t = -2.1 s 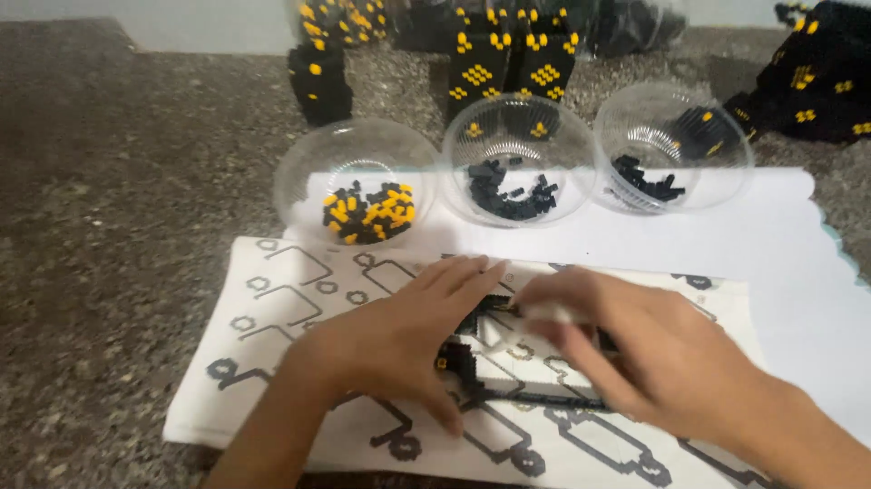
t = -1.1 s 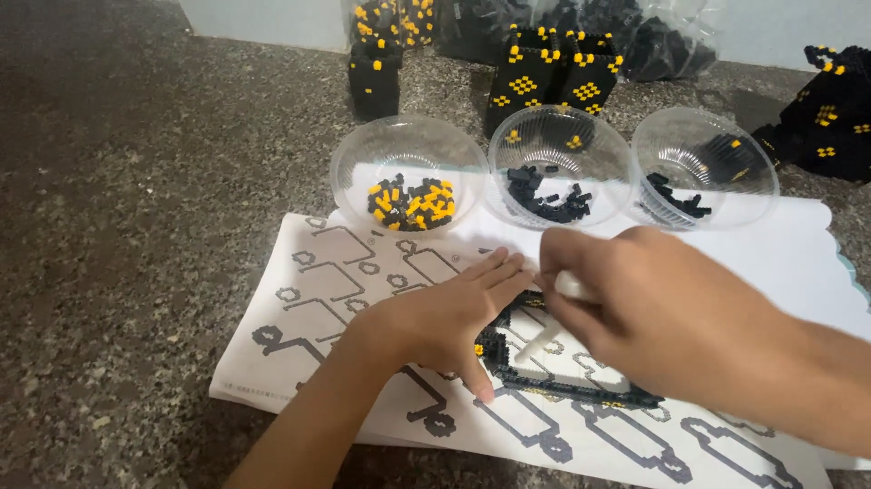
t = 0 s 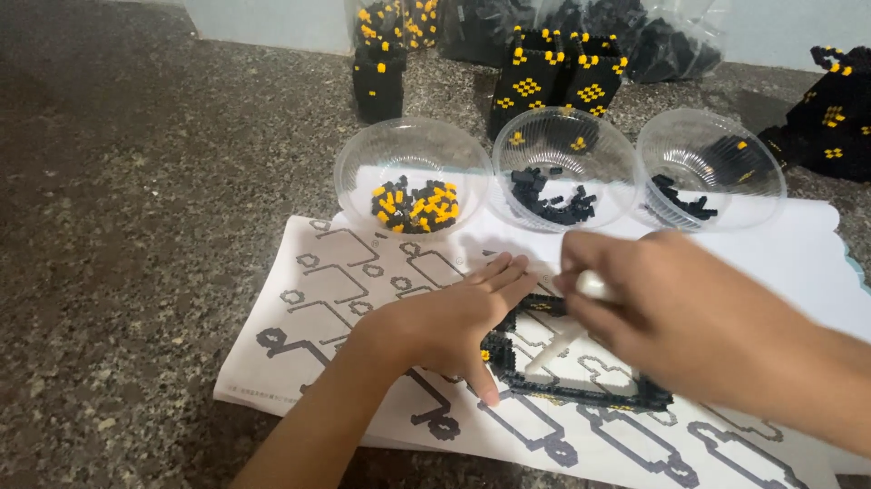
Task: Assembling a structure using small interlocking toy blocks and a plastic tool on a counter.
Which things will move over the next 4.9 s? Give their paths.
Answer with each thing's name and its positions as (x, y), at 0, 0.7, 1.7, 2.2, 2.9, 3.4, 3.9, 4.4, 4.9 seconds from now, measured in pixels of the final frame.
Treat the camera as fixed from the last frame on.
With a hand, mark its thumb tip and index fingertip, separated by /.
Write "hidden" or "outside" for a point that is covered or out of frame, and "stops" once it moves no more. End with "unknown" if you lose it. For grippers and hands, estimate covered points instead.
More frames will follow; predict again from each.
small white plastic hammer: (576, 312) (771, 190) (742, 255) (779, 273) (746, 289) (708, 304) (696, 300) (694, 293) (691, 304)
black and yellow block frame: (578, 353) (619, 337) (619, 358) (621, 352) (640, 356) (643, 390) (664, 394) (665, 388) (666, 398)
left hand: (489, 411)/(537, 269) (482, 325)/(572, 261) (506, 360)/(552, 269) (528, 376)/(545, 293) (566, 321)/(572, 291) (574, 353)/(580, 324) (588, 323)/(578, 302) (583, 367)/(576, 328) (567, 388)/(580, 342)
right hand: (569, 300)/(579, 311) (811, 156)/(804, 194) (715, 303)/(714, 221) (797, 259)/(792, 273) (732, 250)/(685, 285) (685, 274)/(656, 310) (675, 274)/(649, 312) (678, 275)/(653, 319) (664, 324)/(708, 345)

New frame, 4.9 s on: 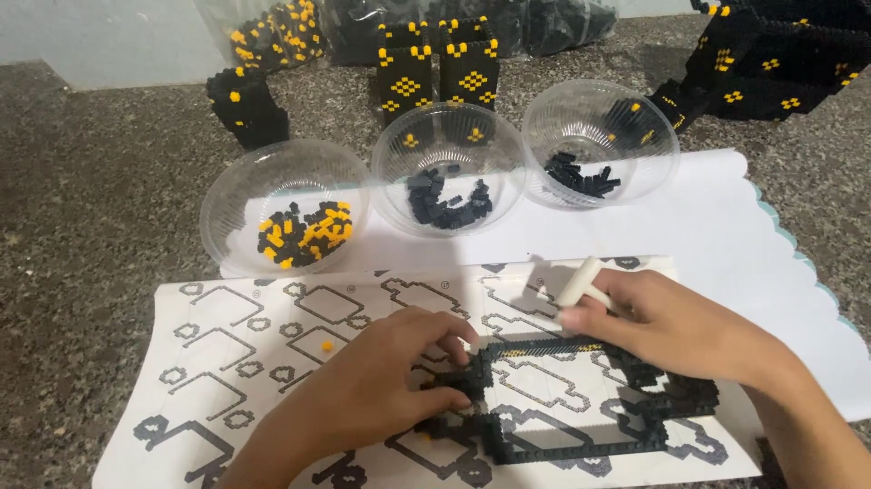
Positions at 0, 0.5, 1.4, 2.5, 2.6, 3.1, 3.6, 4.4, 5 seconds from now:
small white plastic hammer: (588, 288) (595, 284) (600, 303) (599, 306) (599, 306) (601, 298) (606, 282) stops
black and yellow block frame: (565, 397) (565, 400) (547, 414) (565, 413) (565, 412) (564, 410) (573, 392) stops
left hand: (463, 406)/(473, 353) (457, 404)/(471, 351) (443, 390)/(446, 344) (485, 369)/(469, 354) (485, 367)/(471, 354) (486, 371)/(473, 350) (475, 362)/(481, 334) (306, 196)/(329, 196) (314, 208)/(329, 186)
right hand: (564, 314)/(610, 328) (569, 301)/(580, 339) (573, 374)/(582, 353) (581, 372)/(589, 351) (579, 373)/(588, 351) (578, 369)/(585, 346) (579, 350)/(593, 326) stops

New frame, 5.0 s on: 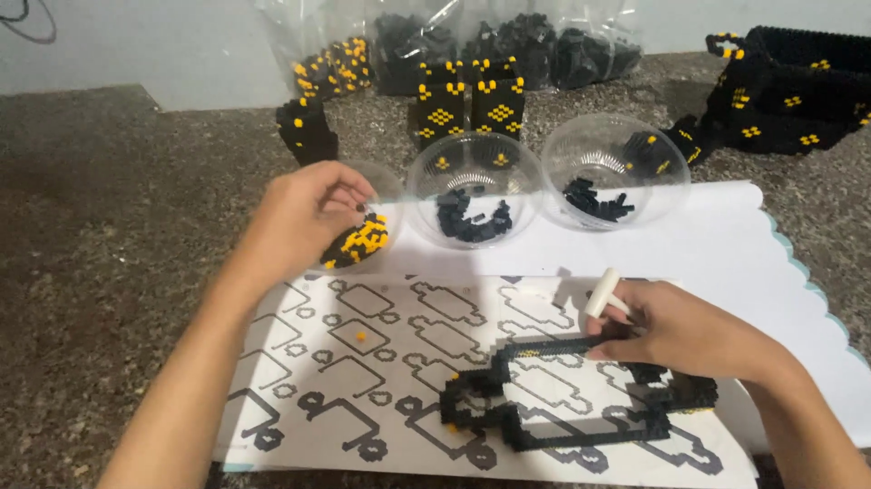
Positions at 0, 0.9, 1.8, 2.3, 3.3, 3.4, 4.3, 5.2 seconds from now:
small white plastic hammer: (610, 297) (580, 336) (545, 311) (543, 312) (542, 314) (542, 314) (543, 313) (576, 306)
black and yellow block frame: (578, 391) (515, 405) (505, 399) stops
left hand: (358, 216)/(372, 199) (480, 316)/(491, 315) (484, 336)/(473, 321) (480, 334)/(469, 326) (479, 334)/(467, 328) (472, 329)/(467, 328) (471, 329)/(472, 330) (480, 335)/(486, 312)
right hand: (591, 357)/(596, 338) (555, 407)/(570, 382) (513, 349)/(489, 315) (511, 351)/(491, 317) (512, 352)/(489, 316) (511, 353)/(488, 313) (511, 351)/(486, 313) (540, 313)/(509, 298)

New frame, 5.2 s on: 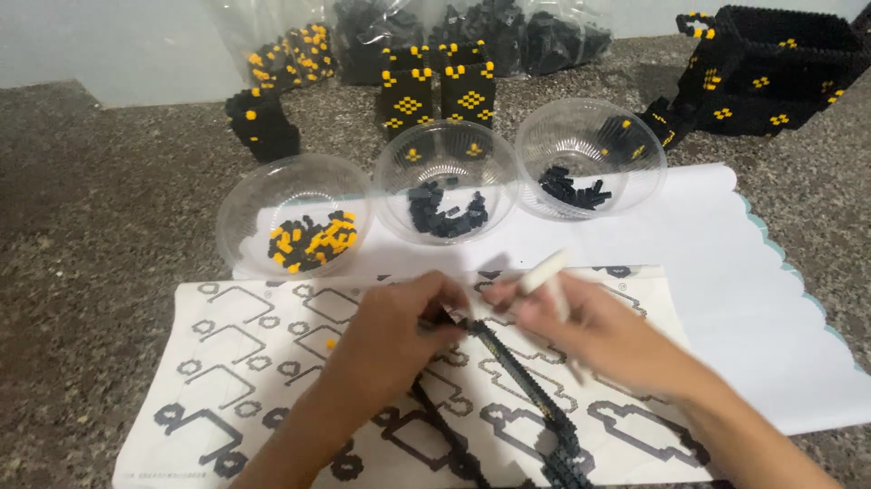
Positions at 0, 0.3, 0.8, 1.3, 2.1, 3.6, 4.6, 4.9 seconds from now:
small white plastic hammer: (557, 302) (569, 270) (471, 291) (425, 273) (442, 300) (440, 311) (418, 252) (419, 249)
left hand: (457, 337)/(462, 312) (492, 344)/(495, 287) (467, 328)/(465, 315) (399, 287)/(407, 296) (420, 310)/(411, 318) (417, 317)/(417, 323) (396, 269)/(403, 268) (398, 269)/(407, 268)
right hand: (519, 312)/(486, 296) (574, 214)/(520, 261) (484, 256)/(435, 256) (516, 357)/(474, 366) (538, 349)/(509, 379) (533, 343)/(494, 368) (473, 340)/(469, 336) (444, 338)/(444, 322)

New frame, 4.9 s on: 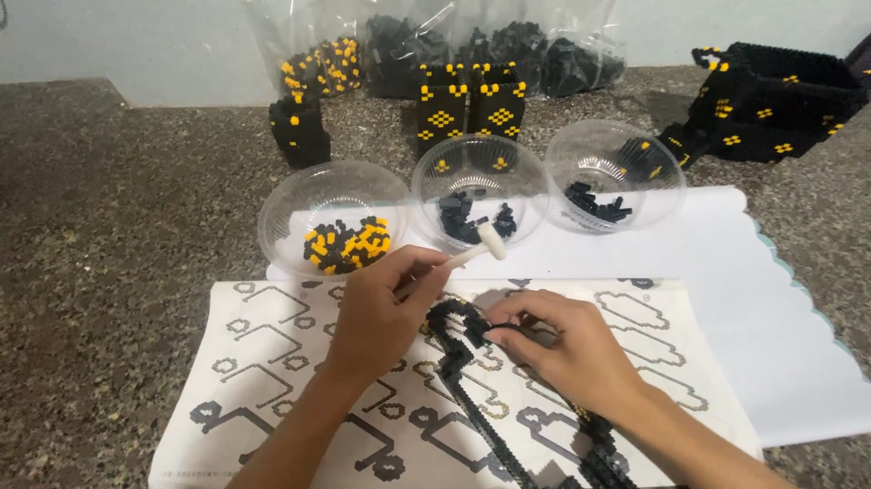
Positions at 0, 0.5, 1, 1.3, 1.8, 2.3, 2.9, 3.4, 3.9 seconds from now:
small white plastic hammer: (468, 253) (472, 251) (482, 291) (494, 300) (489, 310) (485, 311) (450, 238) (517, 306) (526, 325)
black and yellow block frame: (520, 405) (519, 398) (521, 399) (521, 401) (523, 402) (523, 400) (619, 368) (602, 383) (602, 381)
left hand: (449, 271)/(454, 270) (449, 270)/(457, 270) (459, 294)/(451, 303) (471, 301)/(464, 311) (472, 313)/(461, 319) (468, 311)/(456, 320) (427, 254)/(432, 264) (502, 320)/(503, 313) (506, 329)/(498, 343)
right hand: (487, 339)/(486, 324) (500, 333)/(504, 330) (507, 350)/(500, 301) (508, 351)/(496, 301) (507, 352)/(497, 308) (507, 353)/(494, 303) (591, 331)/(560, 317) (575, 347)/(551, 338) (576, 353)/(554, 337)

